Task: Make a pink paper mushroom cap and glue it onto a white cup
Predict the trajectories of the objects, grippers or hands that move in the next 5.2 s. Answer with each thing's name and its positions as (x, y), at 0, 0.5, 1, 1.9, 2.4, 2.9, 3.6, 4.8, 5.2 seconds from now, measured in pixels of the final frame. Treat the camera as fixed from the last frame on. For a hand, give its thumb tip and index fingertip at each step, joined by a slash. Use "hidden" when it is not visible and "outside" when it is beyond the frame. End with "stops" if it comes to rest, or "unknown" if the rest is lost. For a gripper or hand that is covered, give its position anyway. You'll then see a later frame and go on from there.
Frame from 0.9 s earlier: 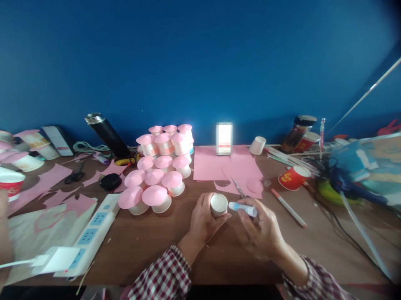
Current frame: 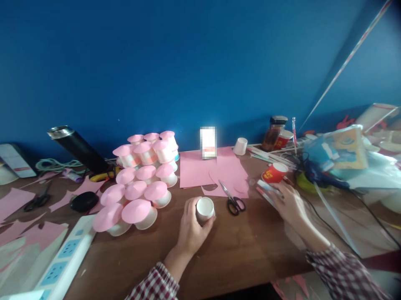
white paper cup: (205, 210) (205, 209) (205, 211) (209, 225) stops
pink paper mushroom cap: (239, 186) (239, 186) (239, 186) (242, 191) (207, 205) (205, 197) (205, 205) stops
white glue tube: (268, 187) (274, 189) (276, 194) stops
left hand: (210, 215)/(201, 199) (209, 216)/(196, 195) (216, 221)/(195, 193) (207, 217)/(208, 215) (197, 203)/(193, 197) (199, 194)/(192, 193) (200, 200)/(194, 200) (200, 201)/(195, 201) (203, 207)/(189, 196)
right hand: (270, 190)/(268, 186) (272, 193)/(274, 184) (245, 190)/(243, 184) (249, 192)/(244, 187) (230, 203)/(226, 192) (215, 195)/(215, 192) (214, 200)/(215, 196) (210, 210)/(211, 198) (210, 209)/(211, 196)

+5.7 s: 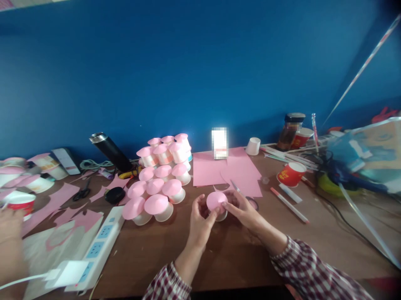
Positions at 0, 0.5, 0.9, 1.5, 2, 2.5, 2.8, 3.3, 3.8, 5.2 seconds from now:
white paper cup: (221, 215) (221, 215) (221, 215) (221, 215) (221, 215) (221, 215) (221, 215) (215, 219) (213, 221) (210, 233)
left hand: (218, 206)/(205, 195) (218, 205)/(205, 195) (217, 206)/(205, 195) (214, 206)/(205, 197) (214, 206)/(205, 196) (215, 205)/(205, 196) (215, 210)/(203, 197) (220, 219)/(209, 197) (218, 217)/(210, 200) (216, 222)/(210, 203)
right hand: (224, 201)/(223, 195) (223, 204)/(222, 195) (223, 203)/(222, 195) (221, 207)/(221, 195) (221, 207)/(221, 195) (222, 205)/(221, 195) (228, 204)/(226, 195) (224, 210)/(221, 200) (223, 212)/(220, 203) (216, 220)/(219, 215)

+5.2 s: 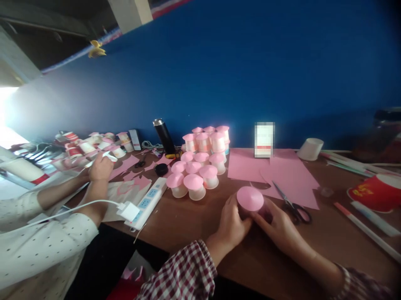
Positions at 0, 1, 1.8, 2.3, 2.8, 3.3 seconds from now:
white paper cup: (249, 213) (250, 204) (259, 204) stops
pink paper mushroom cap: (250, 198) (247, 191) (255, 190) (254, 190) (256, 190) (258, 189)
left hand: (251, 215)/(246, 193) (253, 209)/(239, 186) (257, 212)/(256, 195) (257, 215)/(258, 197) (255, 212)/(251, 192) (255, 210)/(238, 184)
right hand: (252, 211)/(255, 209) (257, 211)/(256, 192) (256, 213)/(255, 198) (257, 214)/(256, 198) (257, 213)/(256, 199) (256, 211)/(259, 196)

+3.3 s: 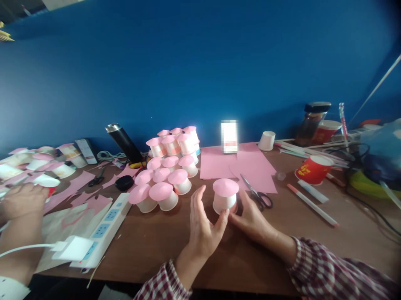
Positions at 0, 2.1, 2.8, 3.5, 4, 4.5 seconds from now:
white paper cup: (225, 203) (151, 162) (158, 154) (167, 157) stops
pink paper mushroom cap: (226, 187) (147, 153) (151, 144) (162, 148) stops
left hand: (224, 210)/(205, 187) (156, 159)/(142, 155) (162, 154)/(140, 142) (171, 157)/(152, 144) (153, 144)/(136, 137) (223, 180)/(217, 170)
right hand: (226, 210)/(228, 194) (225, 221)/(219, 197) (225, 221)/(219, 197) (225, 222)/(219, 199) (225, 221)/(219, 199) (232, 215)/(225, 211)

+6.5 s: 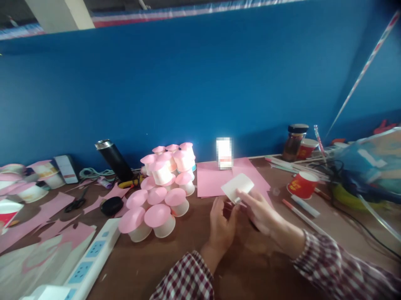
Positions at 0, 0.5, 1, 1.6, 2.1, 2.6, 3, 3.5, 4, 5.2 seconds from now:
white paper cup: (228, 193) (230, 191) (230, 193) (232, 197) (224, 198) (221, 196) (221, 196) (224, 197) (232, 201) (226, 205)
white paper cup: (241, 187) (264, 165) (268, 157) (270, 158) (270, 158) (264, 157) (264, 157) (263, 156) (267, 158) (267, 158)
left hand: (236, 206)/(235, 200) (225, 200)/(227, 208) (218, 198)/(224, 205) (222, 197)/(225, 196) (225, 198)/(221, 191) (225, 196)/(217, 189) (224, 197)/(216, 189) (226, 199)/(217, 190) (237, 207)/(216, 190) (231, 201)/(228, 196)
right hand: (239, 189)/(235, 187) (257, 163)/(257, 162) (258, 161)/(267, 155) (237, 204)/(238, 191) (242, 158)/(244, 147) (260, 159)/(262, 155) (264, 156)/(270, 151) (257, 156)/(263, 144) (239, 203)/(236, 185) (232, 223)/(232, 196)

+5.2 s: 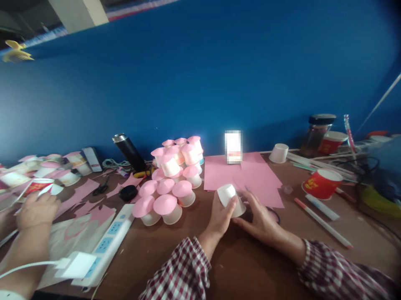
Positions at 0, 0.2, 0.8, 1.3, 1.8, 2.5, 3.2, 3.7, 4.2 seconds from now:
white marker pen with red cap: (322, 223) (322, 223) (319, 216) (319, 219) (304, 214) (321, 217) (257, 194) (272, 193) (271, 201)
left hand: (235, 196)/(233, 191) (235, 197)/(233, 191) (237, 196)/(232, 192) (238, 196)/(231, 191) (233, 195)/(231, 189) (234, 196)/(228, 185) (246, 214)/(235, 189) (238, 211)/(225, 185) (236, 205)/(224, 186)
right hand: (235, 217)/(237, 191) (236, 216)/(236, 192) (309, 211)/(309, 199) (317, 216)/(307, 207) (302, 214)/(297, 210) (318, 213)/(311, 203) (249, 194)/(249, 194) (260, 193)/(258, 192) (259, 204)/(264, 203)

